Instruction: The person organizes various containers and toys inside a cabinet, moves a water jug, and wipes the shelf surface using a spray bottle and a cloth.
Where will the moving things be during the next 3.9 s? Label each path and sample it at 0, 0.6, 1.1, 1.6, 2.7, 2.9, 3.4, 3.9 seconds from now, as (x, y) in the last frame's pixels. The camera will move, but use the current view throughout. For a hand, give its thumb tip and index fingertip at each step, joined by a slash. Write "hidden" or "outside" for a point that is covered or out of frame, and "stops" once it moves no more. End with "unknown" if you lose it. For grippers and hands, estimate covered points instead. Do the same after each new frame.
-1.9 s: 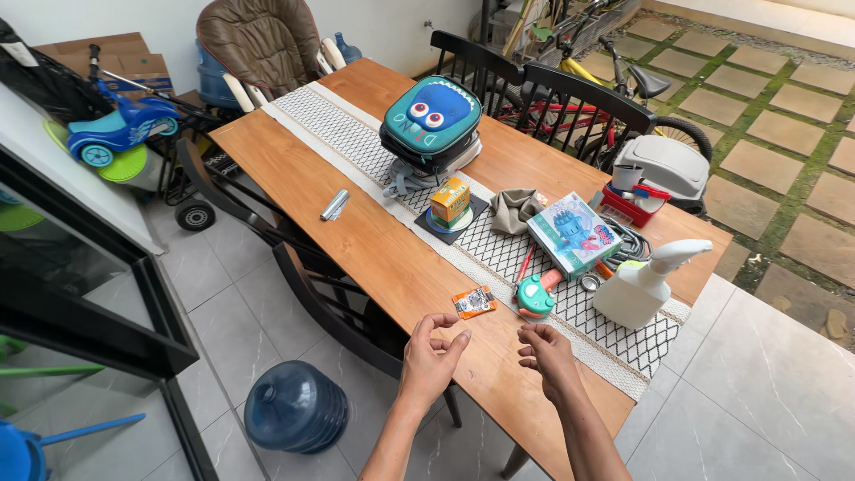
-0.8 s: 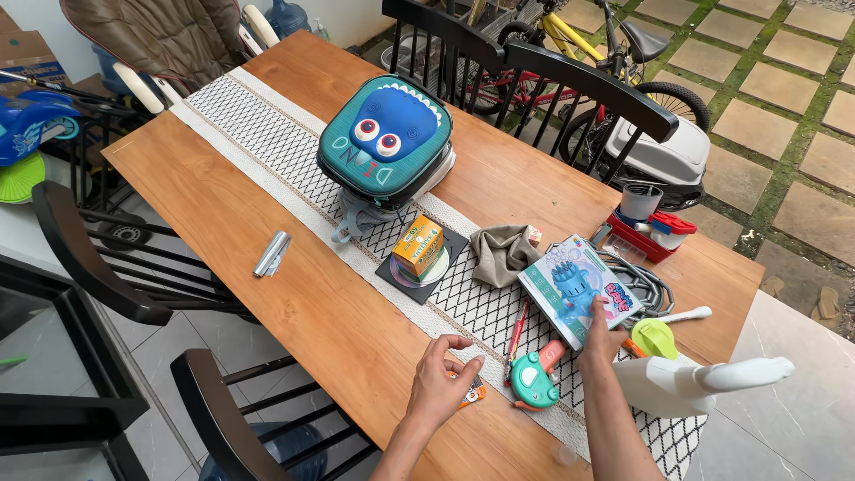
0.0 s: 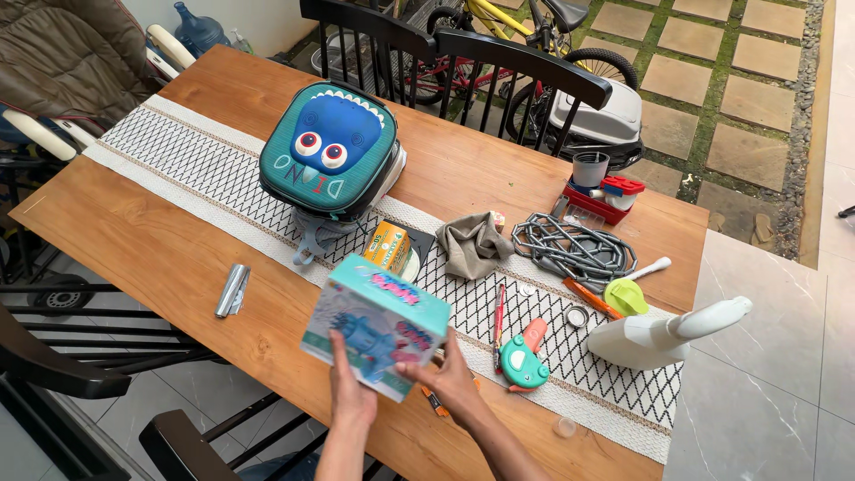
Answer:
teal and white toy box: (377, 327) (379, 347) (401, 356) (412, 370) (359, 357) (360, 360) (395, 370) (407, 364)
small orange packet: (436, 400) (436, 400) (436, 400) hidden (443, 385) (455, 387) (404, 354) (394, 356)
left hand: (330, 333)/(352, 321) (352, 334)/(356, 336) (371, 337)/(375, 335) (388, 354)/(388, 356) (336, 346)/(326, 346) (337, 348)/(329, 347) (376, 344)/(372, 348) (394, 347)/(387, 345)
right hand: (401, 367)/(425, 320) (422, 356)/(430, 324) (440, 354)/(440, 351) (451, 359)/(450, 358) (456, 400)/(440, 364) (460, 401)/(462, 379) (405, 351)/(412, 339) (400, 356)/(416, 337)

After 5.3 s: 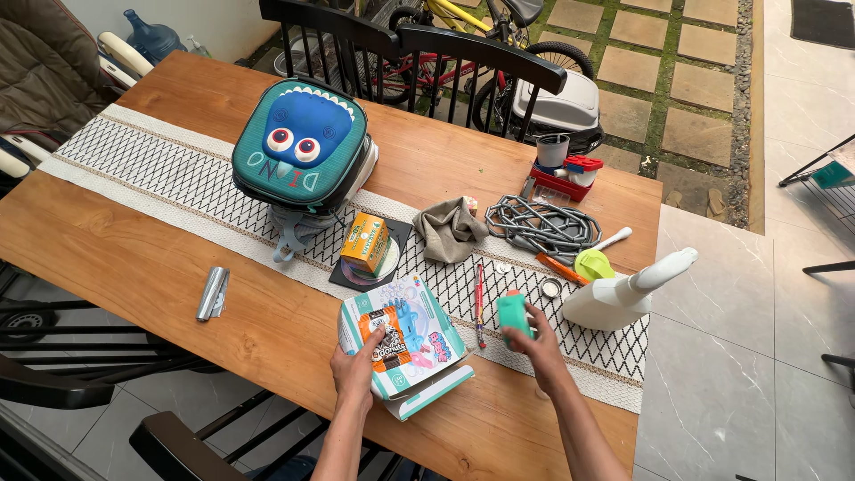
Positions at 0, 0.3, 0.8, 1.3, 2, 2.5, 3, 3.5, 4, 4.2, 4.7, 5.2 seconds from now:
teal and white toy box: (405, 342) (407, 345) (413, 344) (440, 377) (453, 411) (477, 415) outside outside outside outside (810, 335) (775, 261)
small orange packet: (385, 338) (387, 341) (390, 340) (418, 359) (438, 388) (482, 376) outside outside outside outside (793, 349) hidden
teal toy fan with coral handle: (513, 314) (500, 338) (499, 354) (469, 352) (431, 350) stops
left hand: (382, 331)/(372, 327) (384, 332)/(375, 327) (387, 330)/(378, 326) (421, 348)/(417, 337) (444, 372)/(436, 346) (410, 410)/(427, 383) outside outside outside/(801, 466) (819, 445)/(800, 430) (767, 350)/(767, 311) (763, 276)/(765, 238)
right hand: (506, 331)/(519, 306) (486, 367)/(509, 318) (507, 322)/(520, 309) (462, 338)/(482, 304) (458, 372)/(452, 344) (511, 379)/(490, 376) outside/(560, 474) outside outside outside (821, 329)/(828, 362) (799, 238)/(763, 251)

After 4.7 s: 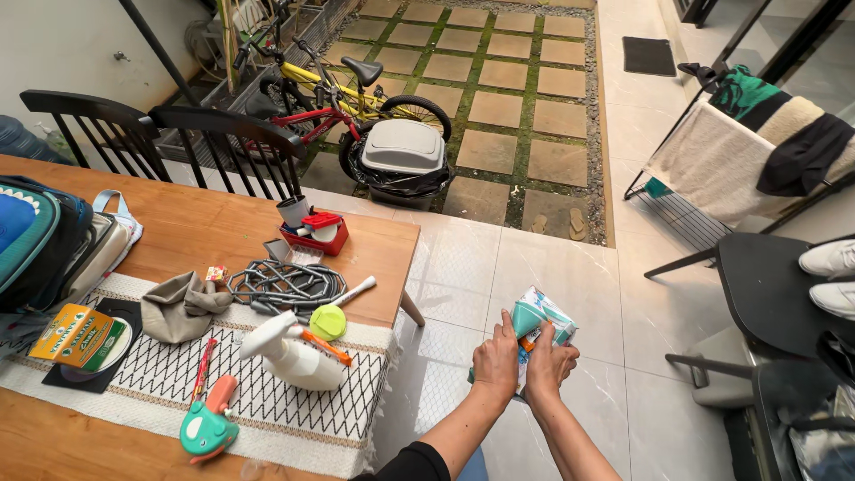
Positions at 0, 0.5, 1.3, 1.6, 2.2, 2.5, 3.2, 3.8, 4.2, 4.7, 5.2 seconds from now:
teal and white toy box: (537, 327) (526, 263) (503, 186) (492, 170) (445, 157) (440, 158) (465, 176) (444, 196) hidden hidden hidden
gray trash bin swing lid: (403, 143) (403, 143) (403, 143) (403, 143) (403, 143) (403, 143) (403, 143) (420, 131) (412, 75) stops
left hand: (504, 348)/(499, 311) (523, 278)/(521, 244) (502, 159)/(499, 173) (490, 143)/(488, 154) (440, 132)/(439, 141) (433, 136)/(431, 146) (446, 146)/(425, 168) (441, 152)/(420, 168) (442, 147)/(420, 163) (422, 128)/(401, 145) (374, 119)/(359, 140)
right hand: (541, 321)/(566, 350) (530, 241)/(522, 255) (499, 173)/(498, 174) (487, 160)/(489, 161) (450, 154)/(453, 153) (445, 159)/(443, 164) (461, 176)/(473, 172) (437, 186)/(439, 176) (467, 187)/(467, 184) (420, 158)/(417, 160) (373, 130)/(367, 134)

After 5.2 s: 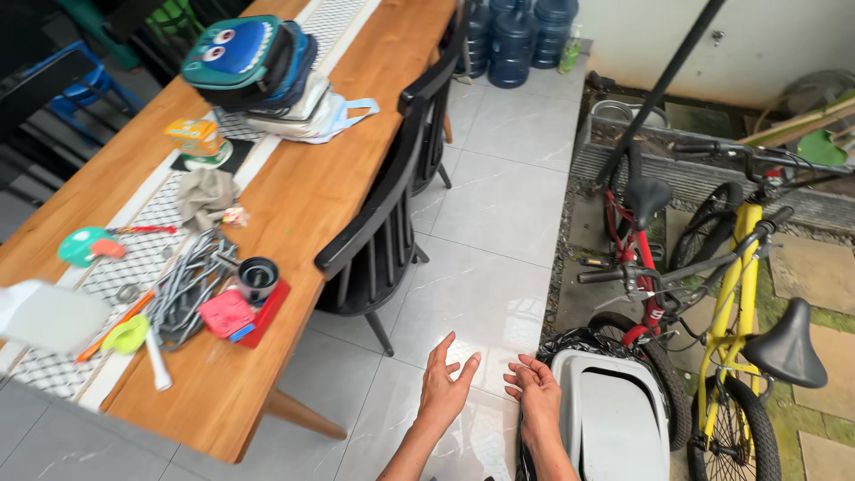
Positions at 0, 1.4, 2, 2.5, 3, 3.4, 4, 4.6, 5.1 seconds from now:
lime green lid: (126, 335) (126, 335) (154, 223) (165, 231) (192, 217) (247, 188) (245, 202) stops
white spray bottle: (51, 315) (51, 315) (51, 315) (51, 315) (77, 184) (93, 180) (83, 172) (101, 160) (112, 166)
small round metal lid: (128, 293) (128, 293) (128, 293) (128, 293) (128, 293) (128, 293) (142, 183) (199, 170) (182, 184)
left hand: (479, 358)/(451, 335) (81, 278)/(76, 285) (68, 261)/(65, 267) (107, 249)/(104, 254) (163, 238)/(133, 222) (172, 232)/(153, 216) (165, 229)/(151, 215) (185, 214)/(173, 197) (192, 223)/(177, 197)
right hand: (521, 369)/(520, 359) (161, 264)/(163, 258) (184, 259)/(195, 245) (202, 257)/(196, 242) (212, 237)/(222, 224) (263, 203)/(269, 187) (221, 232)/(218, 220) (253, 206)/(252, 195) (208, 241)/(211, 232)

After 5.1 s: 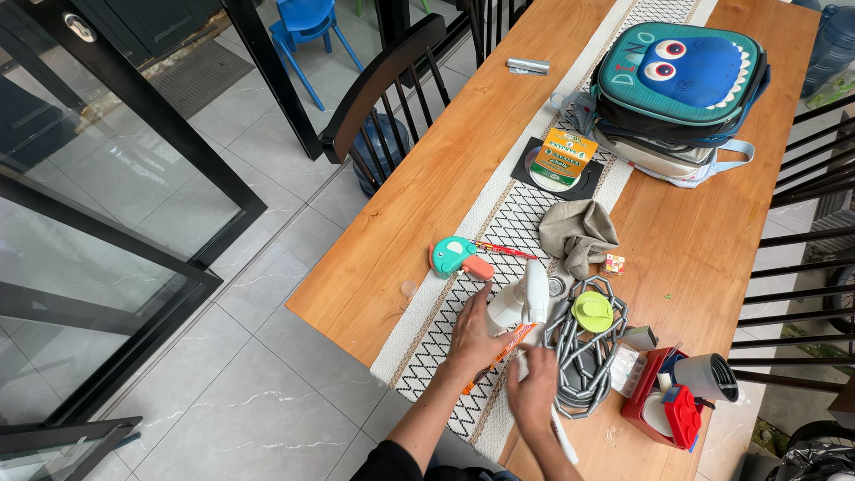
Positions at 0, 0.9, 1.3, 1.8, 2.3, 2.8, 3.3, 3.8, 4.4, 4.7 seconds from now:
white spray bottle: (516, 303) (462, 343) stops
small clear plastic cap: (407, 289) (387, 307) (474, 409) outside outside outside outside outside hidden hidden
left hand: (512, 338)/(487, 282) (376, 372)/(357, 337) (410, 392)/(404, 354) outside/(563, 477) outside outside outside outside outside outside
right hand: (515, 359)/(522, 347) (400, 317)/(396, 303) (440, 373)/(430, 400) outside outside outside outside outside outside outside

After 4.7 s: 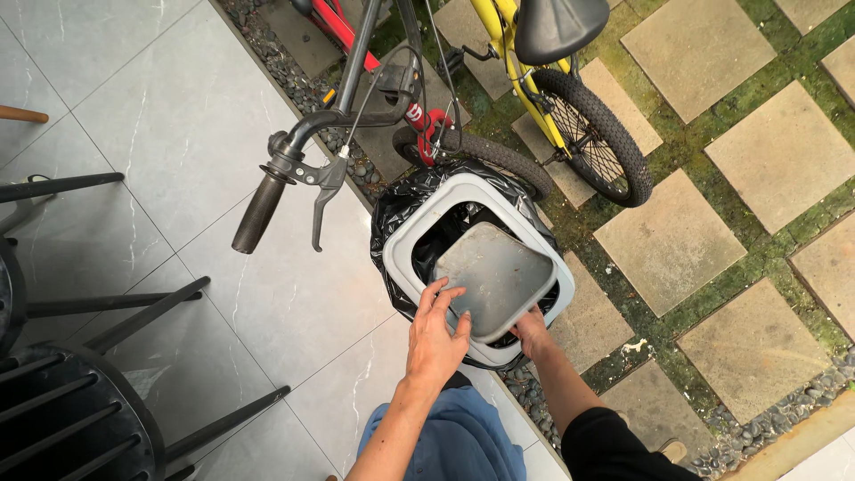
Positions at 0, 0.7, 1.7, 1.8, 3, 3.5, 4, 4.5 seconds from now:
gray trash bin swing lid: (492, 278) outside outside outside hidden hidden hidden hidden
left hand: (465, 315)/(461, 288) (425, 324)/(419, 299) (90, 191)/(50, 180) (64, 201)/(24, 192) outside outside outside outside
right hand: (507, 301)/(517, 296) (465, 308)/(465, 305) (142, 149)/(147, 151) (118, 157)/(123, 161) outside outside outside outside

